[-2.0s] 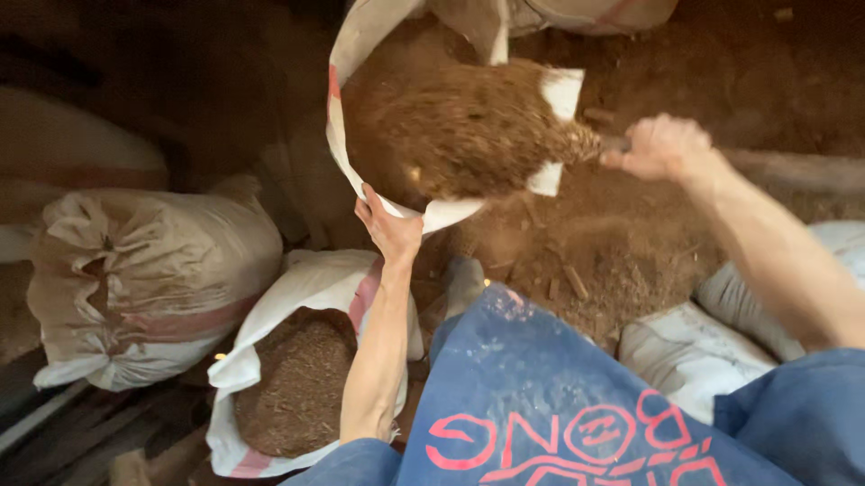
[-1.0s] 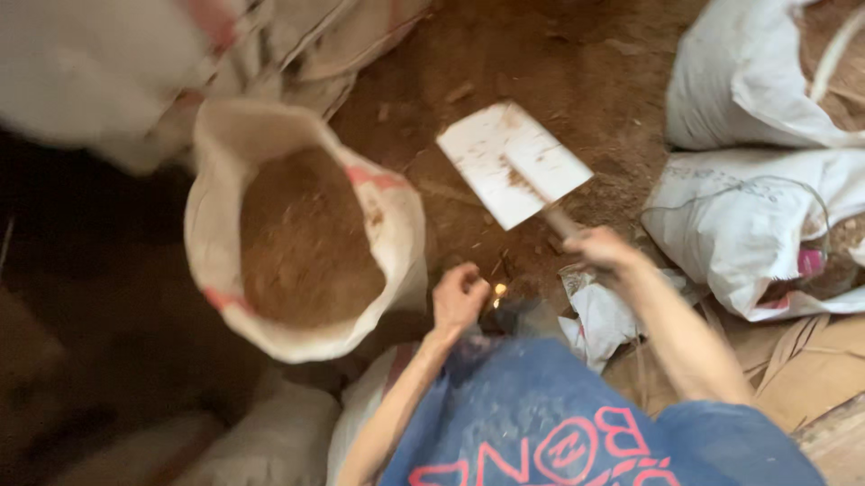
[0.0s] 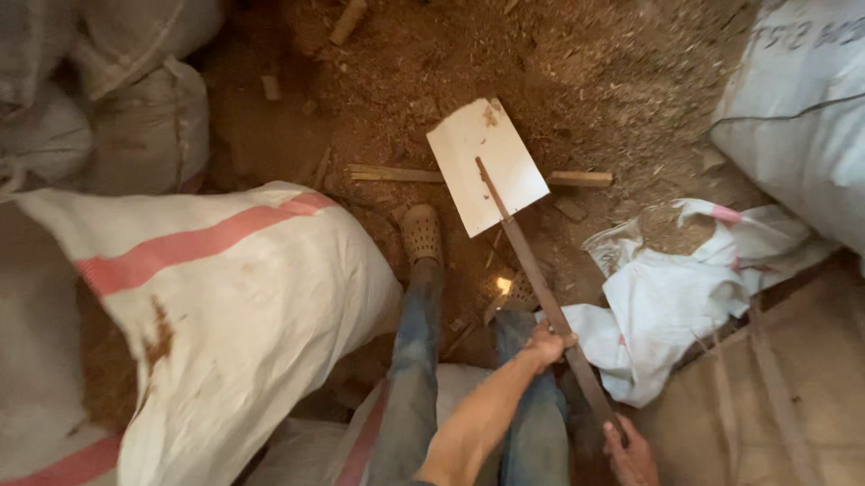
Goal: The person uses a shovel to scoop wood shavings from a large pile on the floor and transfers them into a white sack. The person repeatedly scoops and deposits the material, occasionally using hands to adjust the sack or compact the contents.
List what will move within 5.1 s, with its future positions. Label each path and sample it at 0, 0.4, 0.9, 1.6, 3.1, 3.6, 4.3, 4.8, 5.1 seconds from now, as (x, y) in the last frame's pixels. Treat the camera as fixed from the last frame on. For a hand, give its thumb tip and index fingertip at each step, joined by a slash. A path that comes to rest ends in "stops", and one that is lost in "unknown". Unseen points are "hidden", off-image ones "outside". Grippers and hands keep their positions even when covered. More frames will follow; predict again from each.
shovel with white blade and wooden handle: (510, 225) (500, 204) (458, 145) (441, 120) (428, 180) (312, 237) outside (462, 228) (441, 187)
open white sack with red stripes: (189, 331) (189, 331) (189, 331) (189, 331) (189, 331) (147, 187) (73, 202) (4, 319) (4, 319)
left hand: (578, 335)/(558, 319) (545, 280)/(532, 276) (509, 242)/(491, 235) (453, 219)/(459, 218) (160, 485)/(156, 478) (9, 426)/outside (74, 417)/(10, 425) (39, 403)/outside (273, 447)/(230, 411)
right hand: (602, 412)/(608, 402) (589, 369)/(586, 377) (526, 289)/(526, 293) (457, 164)/(470, 162) (449, 235)/(487, 205) (341, 289)/(396, 243) (4, 334)/(71, 183) (505, 322)/(521, 313) (472, 290)/(480, 228)

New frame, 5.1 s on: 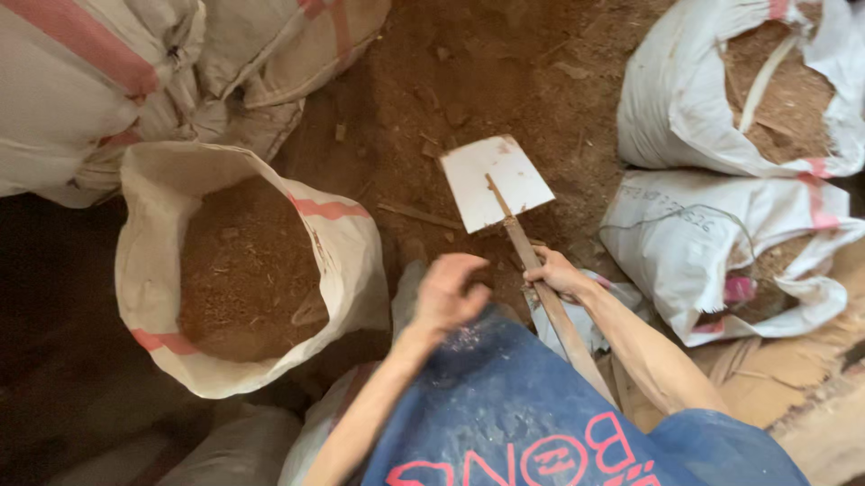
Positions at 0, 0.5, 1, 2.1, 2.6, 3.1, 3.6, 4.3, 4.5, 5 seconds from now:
shovel with white blade and wooden handle: (512, 224) (381, 135) (348, 76) (432, 140) (506, 151) (447, 184) (445, 118) (405, 33) (438, 18) (461, 6)
left hand: (483, 286)/(483, 261) (455, 198)/(455, 175) (368, 54)/(358, 36) (466, 126)/(462, 108) (500, 194)/(495, 185) (479, 202)/(468, 192) (412, 178)/(395, 168) (481, 31)/outside (522, 35)/outside (514, 12)/outside
right hand: (524, 274)/(524, 250) (390, 179)/(390, 176) (344, 102)/(348, 107) (422, 161)/(417, 166) (468, 191)/(479, 187) (445, 207)/(441, 209) (438, 161)/(457, 158) (425, 53)/(414, 62) (464, 46)/(453, 57) (462, 65)/(462, 66)

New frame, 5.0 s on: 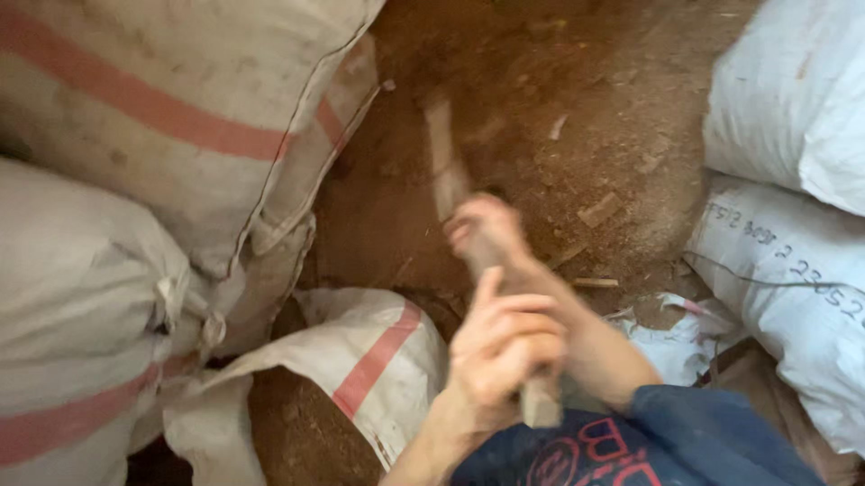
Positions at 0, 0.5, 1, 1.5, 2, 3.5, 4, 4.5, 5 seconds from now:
shovel with white blade and wooden handle: (456, 203) (476, 189) (475, 233) (523, 312) (576, 360) (571, 352) (556, 330) (538, 259) (522, 218)
left hand: (553, 355)/(548, 349) (518, 337)/(516, 338) (526, 438)/(528, 402) (528, 408)/(527, 382) (579, 447)/(570, 428) (562, 367)/(547, 358) (557, 367)/(549, 361) (553, 368)/(548, 362) (528, 329)/(520, 324)
right hand: (468, 213)/(468, 214) (487, 209)/(483, 211) (487, 300)/(503, 268) (555, 425)/(564, 392) (621, 480)/(623, 449) (621, 451)/(624, 439) (593, 429)/(592, 423) (565, 338)/(572, 334) (523, 239)/(538, 235)

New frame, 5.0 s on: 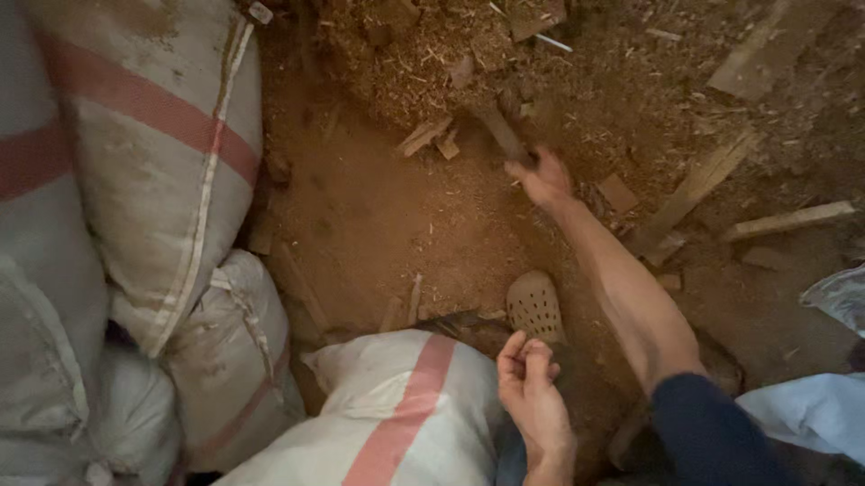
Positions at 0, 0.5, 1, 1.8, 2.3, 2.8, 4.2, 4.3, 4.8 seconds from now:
shovel with white blade and wooden handle: (496, 124) (502, 130) (554, 150) (559, 369) outside outside (624, 238) (622, 230) (606, 209)
open white sack with red stripes: (385, 418) (385, 418) (385, 418) outside outside outside (282, 443) stops
left hand: (536, 347)/(525, 335) (533, 338)/(526, 329) (497, 360)/(483, 343) outside outside outside (731, 432)/(690, 392) (696, 420)/(661, 385) (613, 364)/(602, 343)
right hand: (508, 163)/(541, 143) (502, 145)/(525, 139) (557, 177)/(589, 188) (610, 447)/(640, 324) outside/(246, 461) unknown

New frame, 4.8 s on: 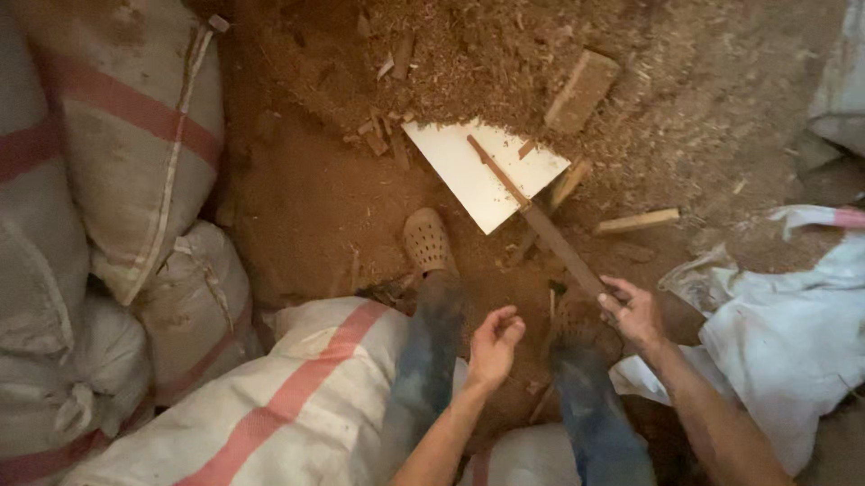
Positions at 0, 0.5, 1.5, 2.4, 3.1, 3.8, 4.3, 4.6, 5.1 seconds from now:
shovel with white blade and wooden handle: (527, 208) (440, 122) (474, 136) (470, 320) outside (177, 460) (470, 300) (478, 256) (478, 191)
open white sack with red stripes: (270, 405) (270, 405) (270, 405) (270, 405) (210, 328) (193, 343) (341, 348) stops
left hand: (517, 324)/(513, 310) (493, 294)/(491, 285) (466, 277)/(464, 267) outside outside outside (565, 476)/(551, 432) (583, 382)/(568, 358) (495, 312)/(485, 296)
right hand: (599, 295)/(600, 277) (470, 162)/(481, 148) (466, 147)/(489, 144) (484, 366)/(537, 318) outside outside/(356, 449) (491, 352)/(490, 329) (513, 311)/(517, 270) (521, 229)/(527, 212)

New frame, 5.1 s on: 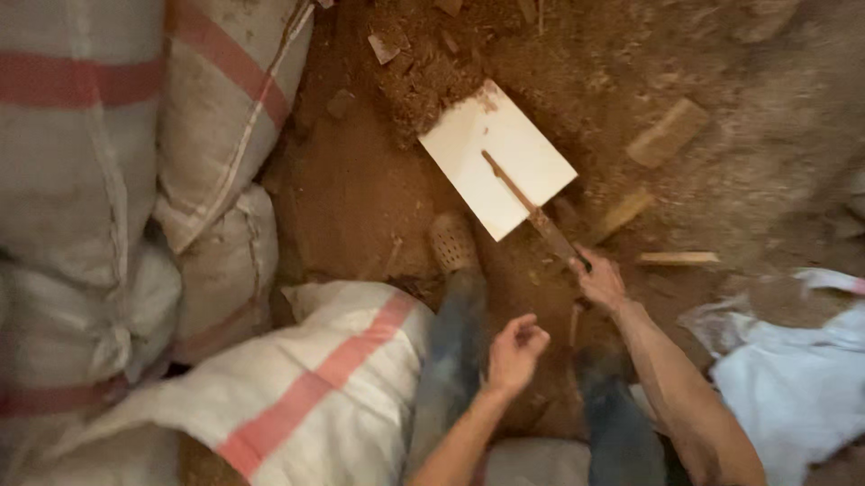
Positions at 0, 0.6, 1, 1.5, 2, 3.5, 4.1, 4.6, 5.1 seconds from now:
shovel with white blade and wooden handle: (535, 213) (515, 196) (480, 72) (484, 68) (522, 109) outside outside (29, 288) outside
open white sack with red stripes: (277, 398) (277, 398) (277, 398) (277, 398) (277, 398) (60, 410) (58, 446) outside outside
left hand: (544, 334)/(532, 317) (510, 301)/(503, 294) (473, 250)/(470, 245) (483, 242)/(475, 238) (479, 267)/(471, 256) outside outside outside outside
right hand: (572, 259)/(577, 243) (522, 239)/(532, 229) (490, 102)/(504, 100) (487, 89)/(496, 110) (529, 136)/(547, 148) outside outside (53, 308)/(29, 271) (10, 377)/(3, 376)

